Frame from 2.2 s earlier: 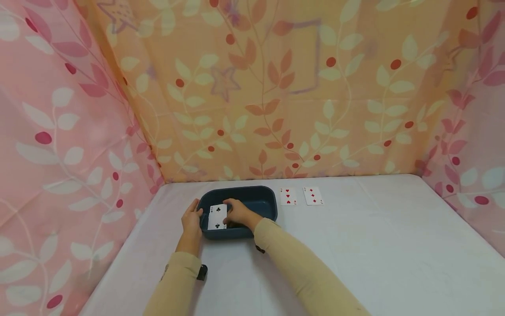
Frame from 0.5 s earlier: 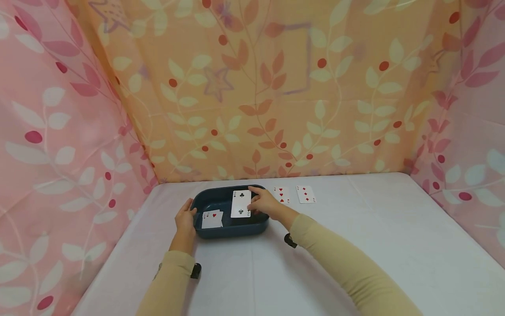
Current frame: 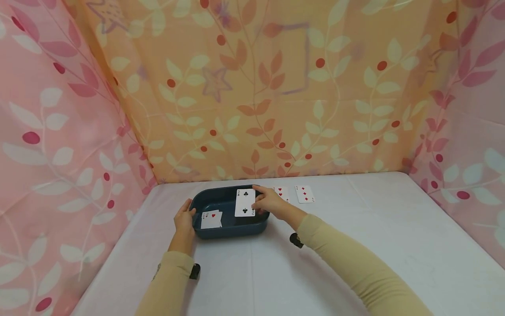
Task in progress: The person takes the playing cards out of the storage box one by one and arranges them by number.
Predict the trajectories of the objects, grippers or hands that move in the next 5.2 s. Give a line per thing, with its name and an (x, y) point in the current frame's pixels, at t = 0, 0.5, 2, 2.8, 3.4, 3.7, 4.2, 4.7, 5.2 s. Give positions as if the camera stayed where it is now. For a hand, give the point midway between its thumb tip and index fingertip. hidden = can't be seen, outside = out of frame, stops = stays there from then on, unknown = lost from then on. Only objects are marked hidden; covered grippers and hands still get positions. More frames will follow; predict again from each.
two of clubs playing card: (245, 203) (257, 201) (284, 206) (286, 215) (285, 218) stops
right hand: (251, 197) (263, 195) (290, 201) (291, 209) (290, 213) (290, 215) (292, 216) (283, 204) (264, 198)

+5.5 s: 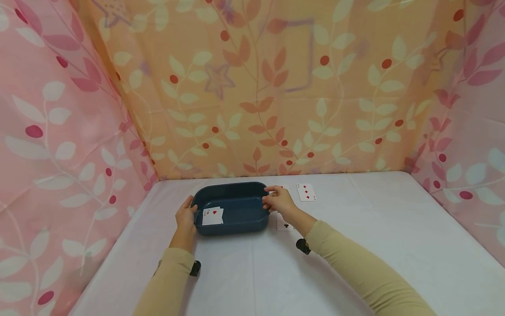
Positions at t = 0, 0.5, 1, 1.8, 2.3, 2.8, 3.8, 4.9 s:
two of hearts playing card: (214, 217) (214, 217) (214, 217) (214, 217) (214, 216) (211, 214) (224, 204) (248, 199)
right hand: (263, 194) (249, 197) (229, 205) (218, 218) (218, 218) (215, 212) (229, 195) (253, 189)

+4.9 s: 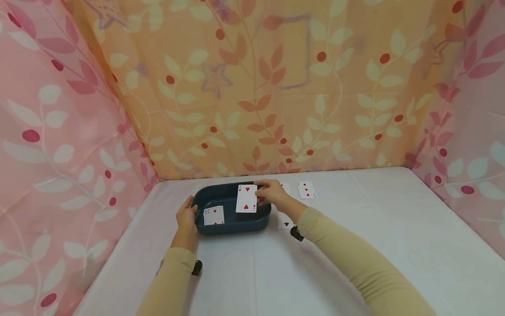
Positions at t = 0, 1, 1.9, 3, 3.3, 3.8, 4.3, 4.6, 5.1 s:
two of hearts playing card: (247, 198) (265, 198) (283, 200) (301, 205) (307, 207) (313, 210) stops
right hand: (253, 188) (272, 189) (290, 190) (307, 195) (313, 197) (319, 201) stops

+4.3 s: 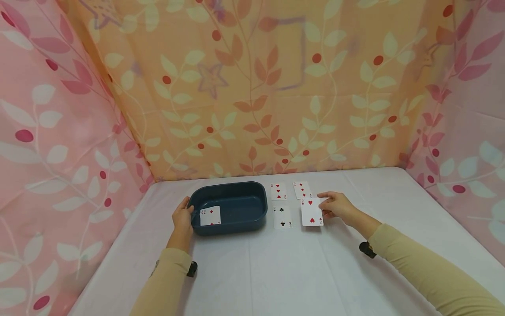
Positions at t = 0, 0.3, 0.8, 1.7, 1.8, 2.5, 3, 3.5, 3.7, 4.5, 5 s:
right hand: (319, 202) (318, 204) (317, 204) (314, 201) (311, 199) (282, 190) (261, 191) (243, 197) (236, 201) (216, 214) (216, 217)

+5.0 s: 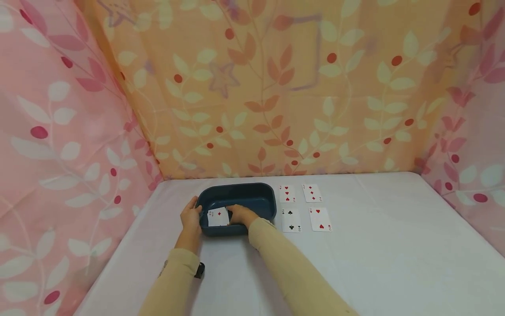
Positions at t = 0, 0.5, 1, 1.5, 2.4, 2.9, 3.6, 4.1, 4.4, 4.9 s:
two of diamonds playing card: (219, 217) (220, 216) (221, 216) (224, 212) (246, 204) (255, 203) (266, 203) (275, 205) (281, 205) (290, 206)

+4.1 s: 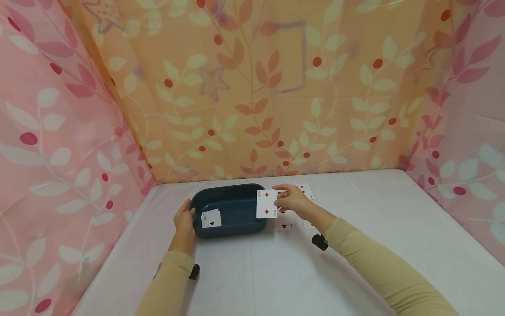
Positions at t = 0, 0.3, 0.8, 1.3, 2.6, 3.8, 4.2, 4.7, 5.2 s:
two of diamonds playing card: (267, 204) (272, 204) (281, 204) (291, 205) (316, 206) (333, 211) (339, 213) (342, 214) (342, 215)
right hand: (273, 196) (278, 196) (288, 196) (297, 197) (322, 198) (340, 204) (347, 204) (349, 207) (352, 208)

